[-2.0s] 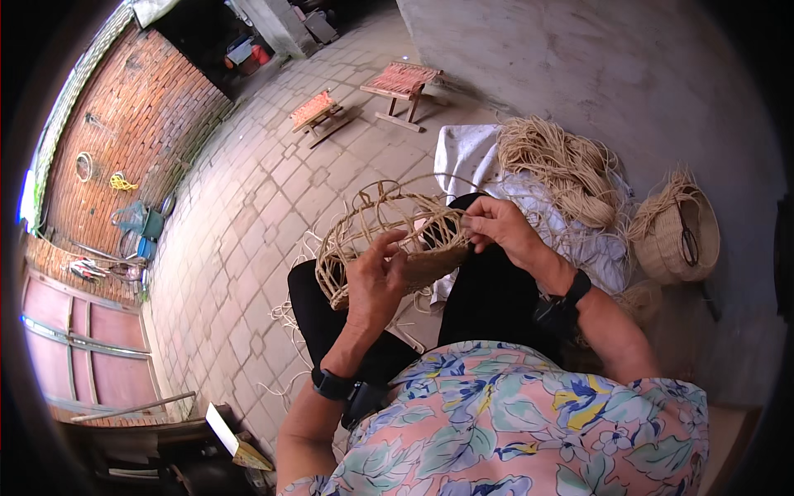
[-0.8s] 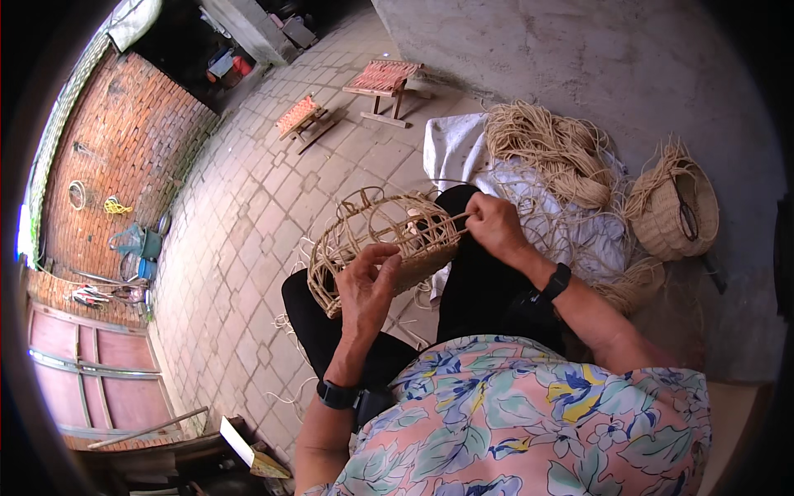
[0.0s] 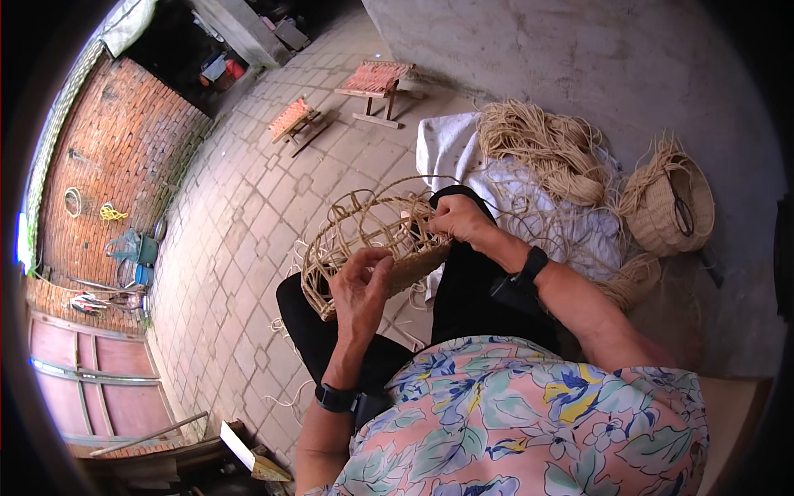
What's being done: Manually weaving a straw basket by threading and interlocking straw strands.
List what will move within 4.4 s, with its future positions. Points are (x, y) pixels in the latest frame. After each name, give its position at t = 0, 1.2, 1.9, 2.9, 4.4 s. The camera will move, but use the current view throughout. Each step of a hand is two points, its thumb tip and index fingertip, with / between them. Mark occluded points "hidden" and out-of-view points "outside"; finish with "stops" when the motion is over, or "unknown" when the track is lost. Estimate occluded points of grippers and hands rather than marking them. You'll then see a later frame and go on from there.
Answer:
partly woven straw basket: (377, 248) (366, 251) (364, 250) (361, 250) (371, 248)
long straw weaving strand: (428, 177) (498, 215) (499, 202) (458, 286) (479, 323)
left hand: (389, 262)/(387, 257) (363, 283)/(361, 268) (385, 277)/(385, 263) (402, 263)/(400, 256) (401, 263)/(399, 259)
right hand: (427, 228)/(435, 226) (557, 191)/(564, 187) (428, 238)/(422, 236) (418, 234)/(422, 227) (441, 232)/(444, 232)

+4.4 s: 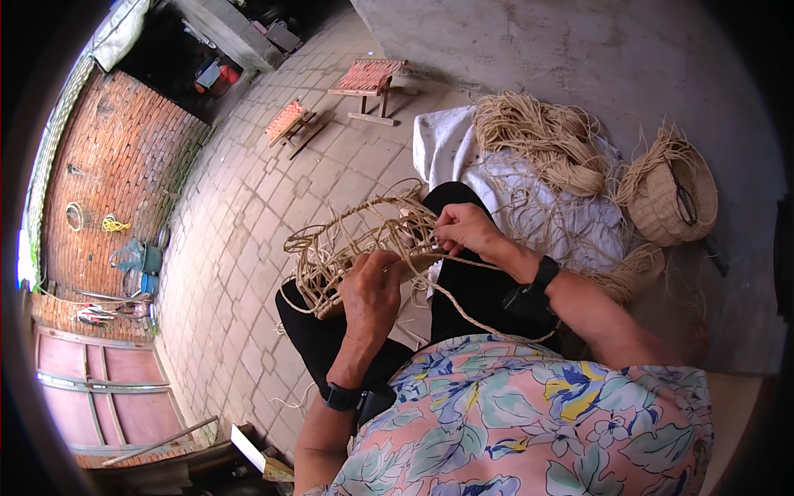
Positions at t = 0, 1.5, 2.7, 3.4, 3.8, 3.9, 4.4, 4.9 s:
partly woven straw basket: (365, 250) (367, 249) (364, 262) (361, 263) (357, 265) (357, 266) (362, 262) (364, 261)
long straw weaving strand: (478, 322) (471, 311) (441, 225) (484, 186) (398, 221) (385, 233) (480, 191) (412, 206)
left hand: (395, 265)/(393, 261) (323, 275)/(325, 275) (301, 300)/(306, 301) (302, 303)/(308, 303) (302, 305)/(307, 305) (303, 304)/(307, 304) (304, 305)/(308, 306) (331, 301)/(322, 287)
right hand: (436, 231)/(439, 231) (421, 225)/(422, 220) (465, 217)/(470, 228) (536, 161)/(542, 163) (408, 215)/(406, 211) (400, 225)/(396, 222) (614, 154)/(619, 157) (432, 208)/(424, 203)

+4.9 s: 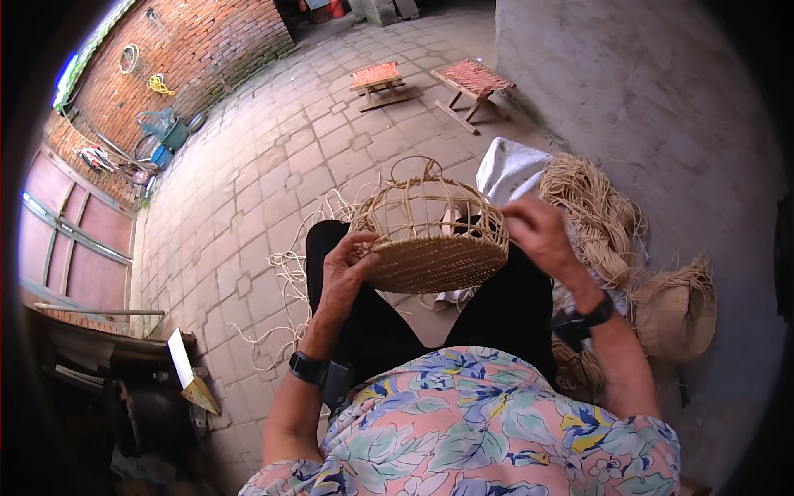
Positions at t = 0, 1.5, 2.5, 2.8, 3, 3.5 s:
partly woven straw basket: (429, 238) (443, 231) (451, 231) (440, 228) (422, 225) (428, 239)
long straw weaving strand: (499, 213) (524, 226) (538, 250) (551, 215) (540, 208) (501, 173)
left hand: (378, 259)/(375, 241) (441, 247)/(448, 222) (461, 233)/(470, 219) (463, 229)/(472, 218) (464, 233)/(471, 221) (409, 233)/(410, 226)
right hand: (515, 224)/(510, 216) (529, 252)/(517, 235) (511, 248)/(503, 259) (499, 226)/(502, 226) (484, 231)/(491, 225) (450, 221)/(460, 209)

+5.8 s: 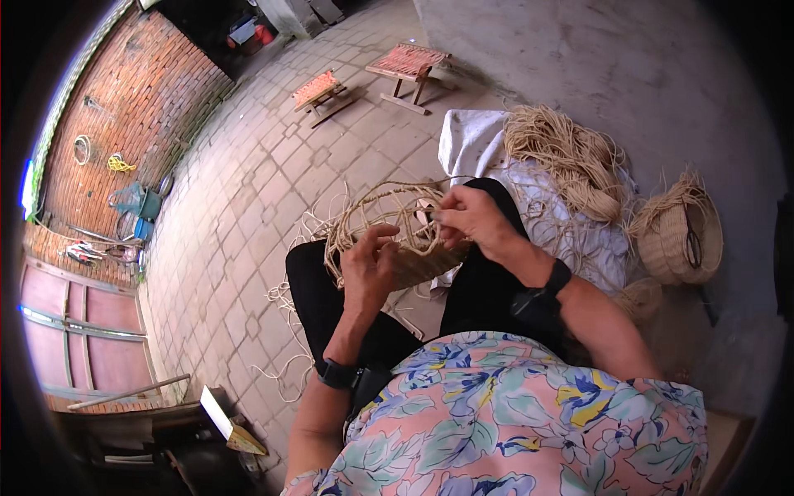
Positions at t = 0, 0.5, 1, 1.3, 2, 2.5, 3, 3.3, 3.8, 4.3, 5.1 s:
partly woven straw basket: (399, 238) (389, 236) (400, 235) (397, 228) (390, 226) (385, 226) (384, 223) (382, 221) (392, 226) stops
long straw weaving strand: (439, 213) (455, 177) (462, 182) (466, 192) (425, 172) (454, 178) (422, 226) (434, 220) (510, 183) (488, 206) (510, 201)
left hand: (391, 246)/(394, 232) (375, 243)/(367, 234) (374, 239)/(370, 232) (418, 234)/(418, 231) (422, 223)/(415, 226) (423, 239)/(418, 230) (412, 256)/(415, 241) (414, 254)/(413, 241) (407, 249)/(406, 238) (409, 248)/(404, 241) (410, 257)/(401, 250)
right hand: (435, 213)/(440, 216) (407, 221)/(409, 211) (470, 214)/(472, 207) (475, 199)/(479, 202) (432, 189)/(428, 189) (418, 213)/(420, 209) (426, 230)/(423, 212) (437, 226)/(437, 208) (546, 180)/(542, 171) (519, 210)/(524, 209) (568, 203)/(571, 206)

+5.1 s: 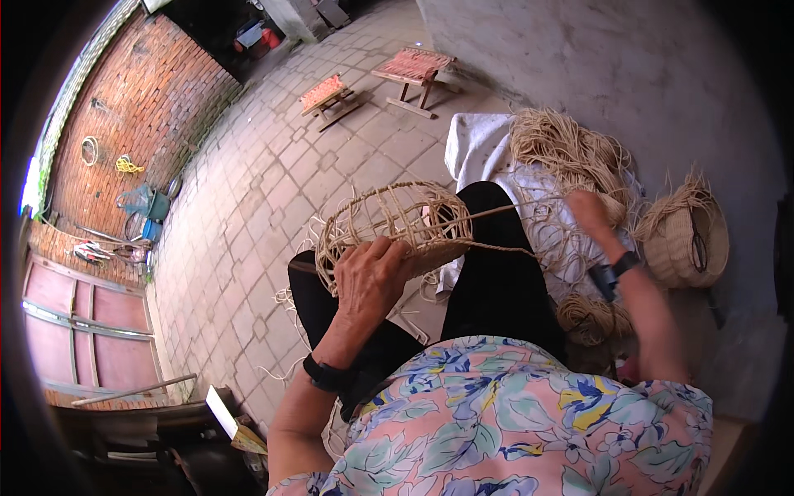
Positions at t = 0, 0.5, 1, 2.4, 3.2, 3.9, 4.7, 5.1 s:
partly woven straw basket: (395, 233) (398, 231) (395, 230) (370, 239) (392, 236) stops
long straw weaving strand: (511, 206) (481, 254) (495, 203) (466, 204) (457, 171) (467, 180) (428, 211) (438, 199)
left hand: (409, 263)/(401, 256) (409, 263)/(401, 250) (408, 261)/(414, 244) (408, 239)/(406, 228) (437, 237)/(433, 235) (442, 240)/(437, 237) (402, 255)/(401, 245) (422, 232)/(421, 230)
right hand: (569, 207)/(573, 210) (509, 262)/(511, 267) (467, 223)/(453, 239) (407, 216)/(413, 208) (473, 206)/(472, 211) (440, 219)/(444, 212) (441, 211)/(441, 198) (446, 202)/(447, 198)

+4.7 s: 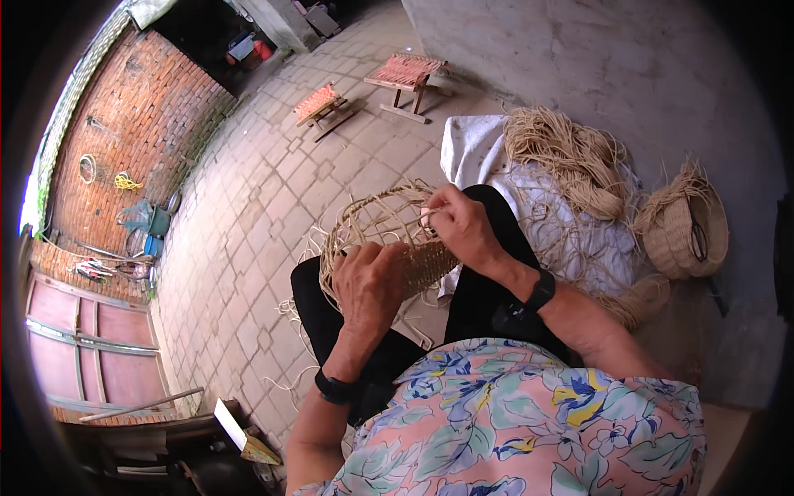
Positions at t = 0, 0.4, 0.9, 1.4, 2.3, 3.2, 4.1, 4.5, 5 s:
long straw weaving strand: (424, 216) (434, 204) (409, 210) (425, 211) (421, 211) hidden (231, 321) (304, 306) hidden
left hand: (401, 261)/(399, 252) (419, 237)/(418, 235) (431, 242)/(422, 233) (432, 245)/(426, 244) (416, 227)/(410, 224) (326, 248)/(332, 241) (189, 383)/(177, 374) (268, 310)/(260, 293) (347, 201)/(355, 201)
right hand: (437, 215)/(437, 202) (443, 206)/(443, 202) (423, 218)/(422, 213) (437, 218)/(433, 207) (438, 225)/(436, 213) (447, 228)/(447, 226) (459, 223)/(465, 222) (451, 220)/(452, 216) (459, 210)/(470, 211)

